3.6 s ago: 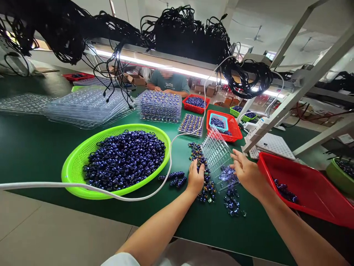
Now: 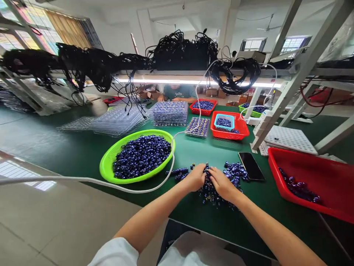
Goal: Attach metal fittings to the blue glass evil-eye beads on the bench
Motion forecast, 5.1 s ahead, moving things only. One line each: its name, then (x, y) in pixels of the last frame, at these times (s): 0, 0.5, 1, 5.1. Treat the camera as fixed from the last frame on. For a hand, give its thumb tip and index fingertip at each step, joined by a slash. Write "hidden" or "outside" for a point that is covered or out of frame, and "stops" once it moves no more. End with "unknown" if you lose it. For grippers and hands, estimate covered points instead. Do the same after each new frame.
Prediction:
left hand: (204, 173)/(205, 166) (183, 175)/(179, 165) (186, 187)/(180, 174) (181, 175)/(180, 168)
right hand: (211, 178)/(206, 171) (226, 212)/(219, 206) (246, 217)/(242, 206) unknown

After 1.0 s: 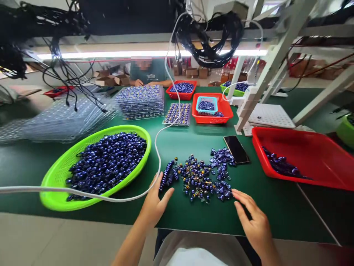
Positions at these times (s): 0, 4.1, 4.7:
left hand: (169, 188)/(162, 173) (161, 176)/(161, 168) (143, 172)/(149, 165)

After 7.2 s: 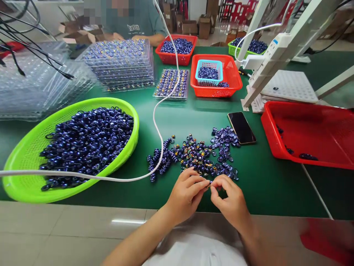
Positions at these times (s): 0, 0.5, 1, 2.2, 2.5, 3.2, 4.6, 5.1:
blue bead with gold fitting: (210, 184) (211, 185) (211, 186) (207, 191) (209, 192) (210, 195) (217, 189) (215, 191)
left hand: (205, 189)/(213, 184) (213, 194)/(213, 195) (213, 190)/(211, 193) (169, 165)/(172, 169) (169, 171)/(174, 172) (174, 169)/(180, 166) (217, 191)/(216, 183) (215, 194)/(216, 187)
right hand: (215, 186)/(213, 191) (216, 198)/(210, 191) (218, 191)/(213, 187) (213, 192)/(211, 193) (215, 194)/(213, 195) (215, 196)/(213, 198) (221, 187)/(220, 191) (216, 189)/(217, 192)

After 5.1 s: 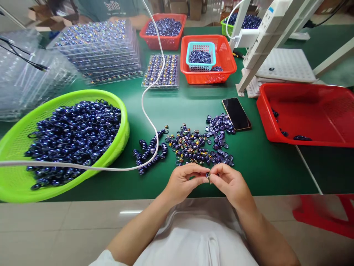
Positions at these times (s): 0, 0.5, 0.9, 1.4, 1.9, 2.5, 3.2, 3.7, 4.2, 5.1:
left hand: (209, 180)/(210, 173) (208, 181)/(210, 174) (208, 182)/(209, 176) (207, 175)/(208, 171) (207, 171)/(206, 169) (214, 173)/(215, 168) (209, 173)/(209, 173) (209, 174)/(210, 171) (209, 177)/(212, 172) (207, 180)/(212, 176)
right hand: (210, 175)/(211, 178) (209, 176)/(211, 179) (209, 177)/(213, 181) (209, 172)/(210, 174) (213, 183)/(211, 177) (217, 175)/(215, 176) (217, 178)/(211, 177) (218, 183)/(213, 179) (216, 179)/(212, 175) (215, 178)/(212, 178)

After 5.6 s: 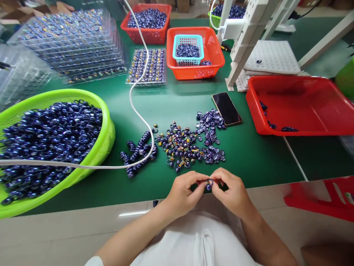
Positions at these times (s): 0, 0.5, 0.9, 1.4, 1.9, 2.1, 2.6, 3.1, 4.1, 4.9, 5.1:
blue bead with gold fitting: (209, 187) (193, 173) (196, 171) (197, 177) (202, 181) (203, 182) (201, 183) (200, 173) (200, 185) (57, 164) hidden
small blue ring: (210, 182) (194, 168) (197, 166) hidden hidden hidden hidden hidden hidden hidden hidden
left hand: (206, 182)/(212, 180) (194, 168)/(196, 166) (197, 168)/(198, 164) (198, 174)/(199, 169) (196, 179)/(205, 173) (199, 181)/(204, 176) (195, 180)/(203, 176) (196, 175)/(198, 173) (207, 193)/(207, 178) (82, 167)/(65, 157) unknown
right hand: (214, 180)/(211, 182) (210, 160)/(207, 160) (207, 174)/(205, 172) (203, 177)/(202, 172) (202, 175)/(201, 171) (202, 178)/(199, 171) (200, 177)/(197, 172) (204, 174)/(200, 170) (202, 188)/(197, 186) (202, 161)/(199, 157) (201, 158)/(198, 157)

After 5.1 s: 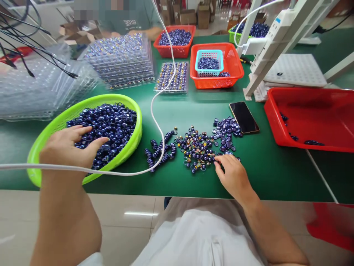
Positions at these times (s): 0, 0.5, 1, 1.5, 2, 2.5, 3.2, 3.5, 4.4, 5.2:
blue bead with gold fitting: hidden (215, 180) (217, 184) (215, 184) (214, 188) (213, 186) (210, 183) (218, 178) stops
small blue ring: hidden hidden hidden hidden hidden hidden (206, 169) (215, 170) (216, 176) (217, 176)
right hand: (217, 162)/(214, 161) (219, 177)/(218, 175) (217, 187)/(214, 178) (220, 186)/(216, 183) (219, 188)/(216, 189) (219, 186)/(216, 187) (216, 184)/(213, 184) (223, 181)/(220, 180) (221, 177)/(220, 180) (220, 179)/(221, 183)

